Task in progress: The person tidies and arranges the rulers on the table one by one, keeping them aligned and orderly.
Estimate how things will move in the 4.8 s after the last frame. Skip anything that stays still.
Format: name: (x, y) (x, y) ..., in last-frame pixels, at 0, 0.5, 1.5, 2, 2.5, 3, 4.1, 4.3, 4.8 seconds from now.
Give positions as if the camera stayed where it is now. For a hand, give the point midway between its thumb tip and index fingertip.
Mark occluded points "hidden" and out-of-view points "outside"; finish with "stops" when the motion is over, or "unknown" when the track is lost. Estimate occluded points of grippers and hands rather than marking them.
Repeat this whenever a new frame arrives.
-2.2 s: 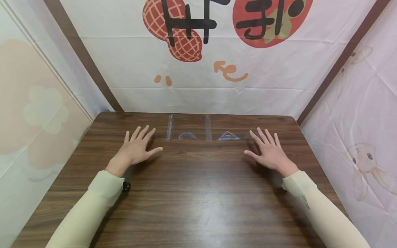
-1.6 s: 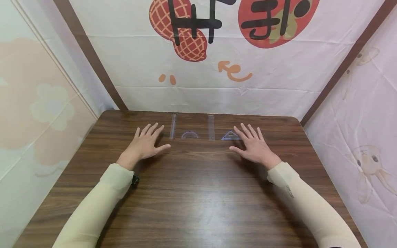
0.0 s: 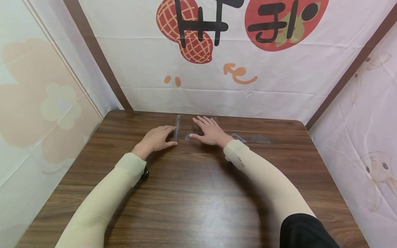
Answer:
blue-tinted clear ruler: (177, 128) (177, 128) (178, 128) (178, 129) (178, 130) (177, 130) (177, 136) (177, 139) (178, 146)
left hand: (168, 135) (169, 136) (169, 139) (169, 139) (168, 139) (168, 140) (167, 146) (167, 149) (167, 156)
right hand: (184, 126) (176, 121) (172, 122) (172, 122) (172, 122) (173, 121) (172, 123) (172, 125) (174, 132)

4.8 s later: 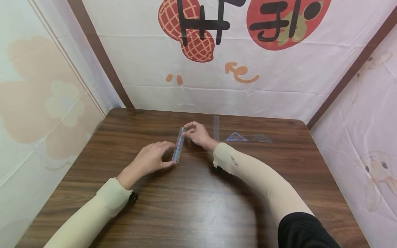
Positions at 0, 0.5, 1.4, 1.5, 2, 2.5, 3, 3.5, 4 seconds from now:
blue-tinted clear ruler: (179, 145) (177, 152) (173, 161) (173, 162) (170, 164) stops
left hand: (168, 154) (168, 161) (163, 172) (163, 173) (161, 175) stops
right hand: (175, 131) (175, 137) (172, 147) (171, 148) (169, 150) stops

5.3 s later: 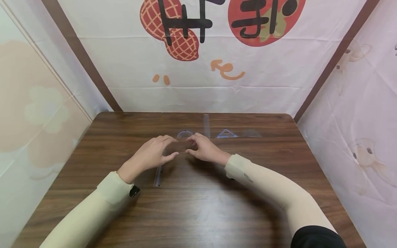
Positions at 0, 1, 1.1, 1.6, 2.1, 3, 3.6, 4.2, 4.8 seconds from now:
left hand: (170, 148) (189, 129) (190, 128) (193, 122) (196, 119) (199, 116) (200, 117) (198, 117) (195, 116)
right hand: (179, 146) (200, 139) stops

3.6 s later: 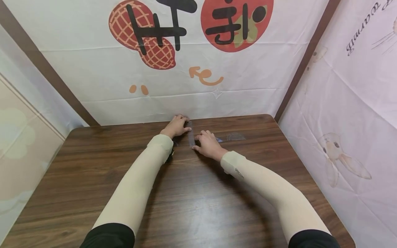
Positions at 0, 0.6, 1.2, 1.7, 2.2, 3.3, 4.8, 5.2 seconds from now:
clear plastic ruler: (191, 135) (191, 135) (190, 134) (190, 134) (189, 135) (186, 138) (173, 164) (170, 171)
left hand: (182, 124) (181, 124) (178, 123) (177, 123) (177, 124) (173, 128) (161, 151) (159, 157)
right hand: (185, 144) (185, 144) (185, 144) (185, 144) (184, 145) (180, 149) (169, 178) (166, 184)

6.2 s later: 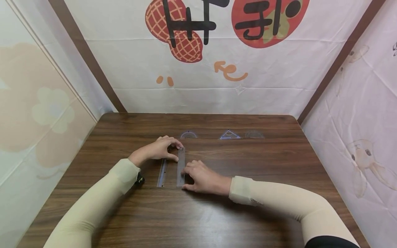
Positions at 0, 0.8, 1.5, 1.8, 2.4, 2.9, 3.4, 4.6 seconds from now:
left hand: (173, 154) (172, 154) (172, 154) (172, 154) (172, 154) (172, 153) (174, 148) (177, 135)
right hand: (175, 181) (172, 181) (172, 181) (172, 181) (172, 182) (172, 181) (173, 181) (187, 141)

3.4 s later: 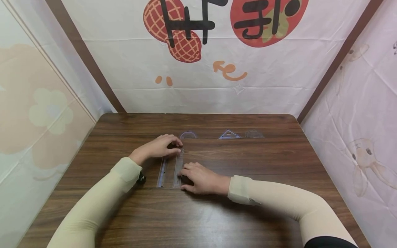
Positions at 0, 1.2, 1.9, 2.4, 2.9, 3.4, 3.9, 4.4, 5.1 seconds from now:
left hand: (173, 148) (176, 135) stops
right hand: (172, 182) (187, 142) (185, 136) stops

